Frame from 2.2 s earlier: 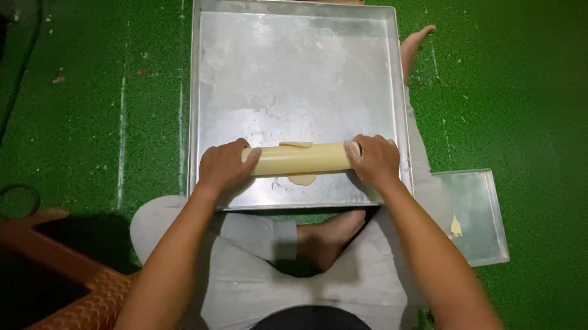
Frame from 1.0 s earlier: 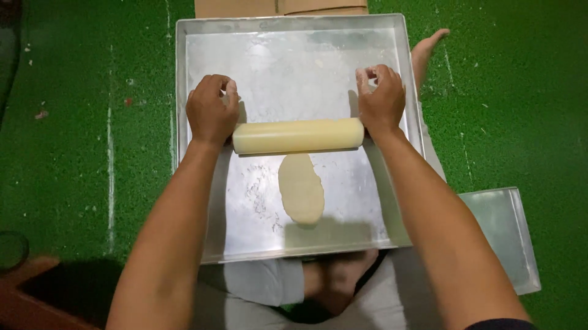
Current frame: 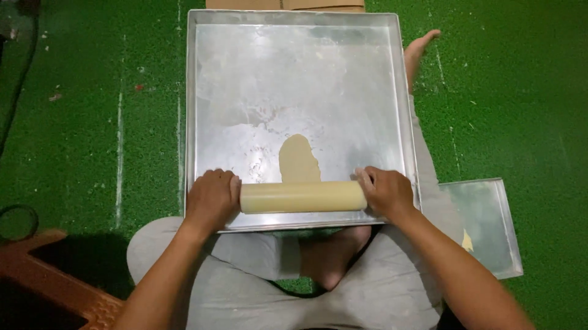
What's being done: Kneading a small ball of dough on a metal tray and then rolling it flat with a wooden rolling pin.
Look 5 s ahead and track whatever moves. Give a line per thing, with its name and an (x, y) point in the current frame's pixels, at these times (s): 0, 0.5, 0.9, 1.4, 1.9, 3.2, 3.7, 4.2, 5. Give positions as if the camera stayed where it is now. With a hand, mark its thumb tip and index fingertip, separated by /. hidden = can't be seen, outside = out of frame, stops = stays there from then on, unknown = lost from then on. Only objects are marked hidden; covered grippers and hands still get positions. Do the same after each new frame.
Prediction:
cream rolling pin with wooden handles: (302, 197) (299, 163) (298, 147) (305, 193) (299, 143) (300, 156) (303, 173) (300, 132) (305, 180)
left hand: (238, 176)/(230, 196) (234, 137)/(225, 151) (236, 114)/(224, 121) (238, 177)/(233, 191) (232, 110)/(223, 121) (237, 131)/(227, 148) (236, 160)/(233, 155) (237, 93)/(225, 85) (242, 167)/(236, 153)
right hand: (362, 171)/(371, 185) (363, 117)/(366, 135) (358, 95)/(366, 111) (366, 161)/(370, 175) (367, 91)/(370, 105) (364, 115)/(365, 118) (364, 143)/(365, 134) (359, 83)/(364, 75) (369, 156)/(365, 162)

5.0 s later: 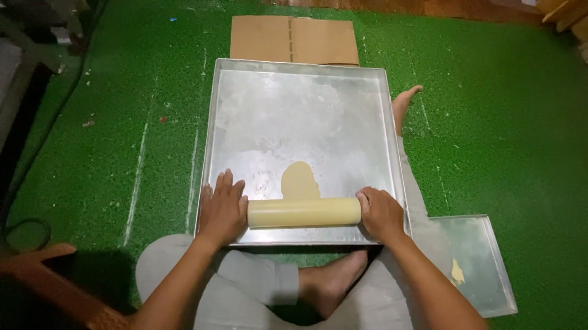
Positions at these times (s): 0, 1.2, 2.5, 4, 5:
cream rolling pin with wooden handles: (303, 212) (298, 189) (300, 207) (299, 189) (301, 194)
left hand: (247, 195)/(242, 183) (243, 169)/(243, 158) (243, 189)/(240, 176) (241, 165)/(237, 151) (246, 175)/(240, 160)
right hand: (362, 193)/(359, 198) (352, 167)/(359, 150) (358, 192)/(358, 179) (352, 166)/(356, 148) (354, 170)/(355, 156)

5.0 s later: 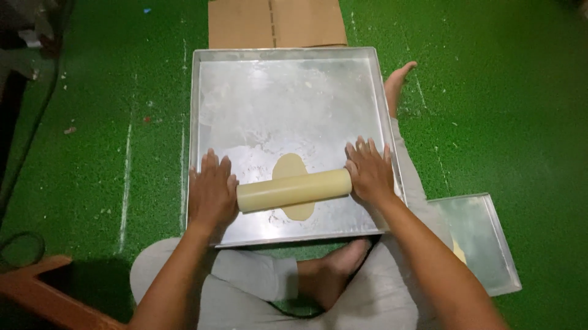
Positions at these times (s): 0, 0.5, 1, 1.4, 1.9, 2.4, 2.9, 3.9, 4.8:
cream rolling pin with wooden handles: (294, 190) (295, 196) (292, 168) (293, 168) (297, 219) (298, 220) (298, 219) (293, 218) (293, 221)
left hand: (234, 174)/(227, 159) (236, 181)/(228, 166) (233, 149)/(224, 134) (233, 148)/(229, 137) (234, 219)/(233, 202) (236, 212)/(235, 193) (234, 212)/(233, 197) (229, 205)/(226, 206) (229, 209)/(228, 209)
right hand: (349, 160)/(349, 145) (348, 169)/(349, 154) (342, 136)/(347, 120) (343, 136)/(346, 123) (358, 201)/(356, 182) (361, 205)/(358, 188) (360, 203)/(361, 206) (355, 201)/(357, 209) (346, 164)/(353, 145)

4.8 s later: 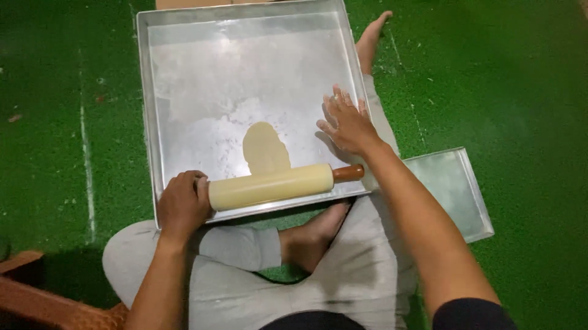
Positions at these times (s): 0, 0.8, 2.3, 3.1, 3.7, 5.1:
left hand: (203, 182)/(203, 182) (205, 183)/(203, 183) (206, 183)/(205, 185) (209, 185)/(208, 187) (208, 188)/(208, 191) (211, 183)/(208, 205)
right hand: (320, 123)/(327, 103) (322, 177)/(325, 168) (350, 128)/(341, 114) (438, 117)/(438, 103) (469, 194)/(466, 183) (246, 102)/(248, 76)

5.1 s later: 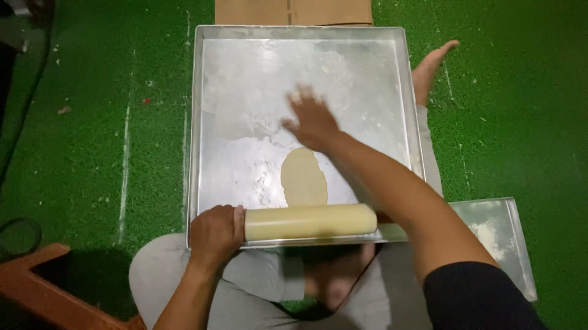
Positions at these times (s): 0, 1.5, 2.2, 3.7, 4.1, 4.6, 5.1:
cream rolling pin with wooden handles: (310, 222) (310, 226) (308, 224) (304, 224) (306, 224) (299, 244) (295, 260)
pale yellow piece of dough: (304, 179) (302, 180) (299, 182) (296, 193) (295, 192) (302, 201) (303, 193)
left hand: (240, 207)/(232, 227) (238, 204)/(233, 226) (237, 204)/(233, 226) (235, 205)/(231, 224) (234, 207)/(231, 227) (210, 214)/(209, 237) (220, 218)/(217, 239)
right hand: (285, 124)/(291, 98) (303, 160)/(304, 143) (299, 157)/(304, 149) (308, 190)/(309, 187) (302, 201)/(297, 180) (321, 221)/(292, 206) (316, 170)/(309, 167)

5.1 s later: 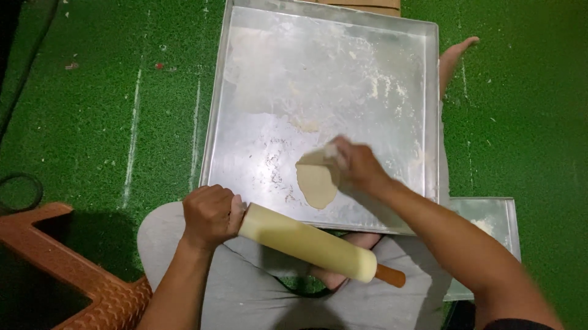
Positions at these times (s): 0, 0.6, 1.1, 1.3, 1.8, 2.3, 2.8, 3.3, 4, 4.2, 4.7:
cream rolling pin with wooden handles: (308, 243) (312, 250) (316, 250) (319, 251) (322, 248) (320, 244) (319, 240) (317, 241) (316, 237) (317, 236) (318, 231)
pale yellow piece of dough: (318, 178) (318, 186) (316, 172) (315, 176) (312, 190) (307, 183) (305, 195) (308, 196) (310, 207) (328, 203) (334, 124)
right hand: (335, 156)/(327, 152) (347, 175)/(338, 169) (314, 182)/(328, 153) (317, 178)/(323, 158) (328, 191)/(325, 186) (303, 188)/(308, 170) (312, 196)/(311, 195) (306, 204)/(311, 190) (299, 211)/(313, 204) (314, 203)/(326, 197) (323, 131)/(331, 121)

